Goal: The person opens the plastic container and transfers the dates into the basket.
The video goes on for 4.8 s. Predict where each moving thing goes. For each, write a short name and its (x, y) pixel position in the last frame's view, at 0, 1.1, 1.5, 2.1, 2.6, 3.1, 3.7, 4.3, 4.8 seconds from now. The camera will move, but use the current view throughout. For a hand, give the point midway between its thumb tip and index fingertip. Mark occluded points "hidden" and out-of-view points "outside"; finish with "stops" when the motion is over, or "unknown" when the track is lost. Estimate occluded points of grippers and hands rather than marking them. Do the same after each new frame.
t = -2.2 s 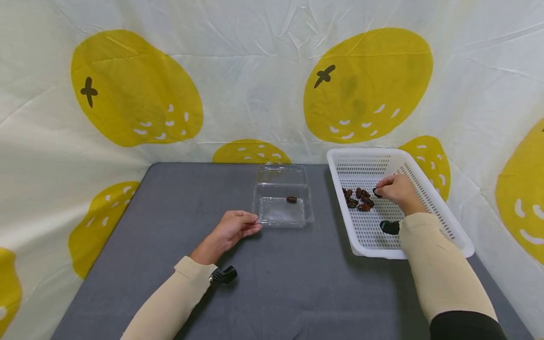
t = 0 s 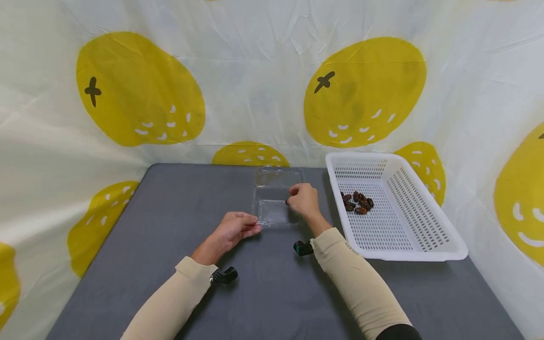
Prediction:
reddish-brown date: (288, 201) (274, 201) (272, 201) (272, 198) (278, 194) (294, 190) (334, 187) (365, 199) (366, 210)
right hand: (295, 195) (282, 202) (280, 203) (278, 201) (284, 197) (301, 194) (343, 192) (375, 202) (375, 214)

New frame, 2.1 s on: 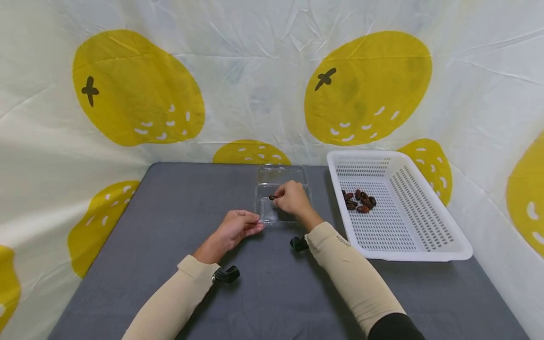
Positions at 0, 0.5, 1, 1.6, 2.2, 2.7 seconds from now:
reddish-brown date: (273, 197) (278, 193) (294, 189) (335, 186) (367, 198) (368, 209)
right hand: (279, 200) (284, 197) (301, 193) (344, 191) (377, 201) (377, 213)

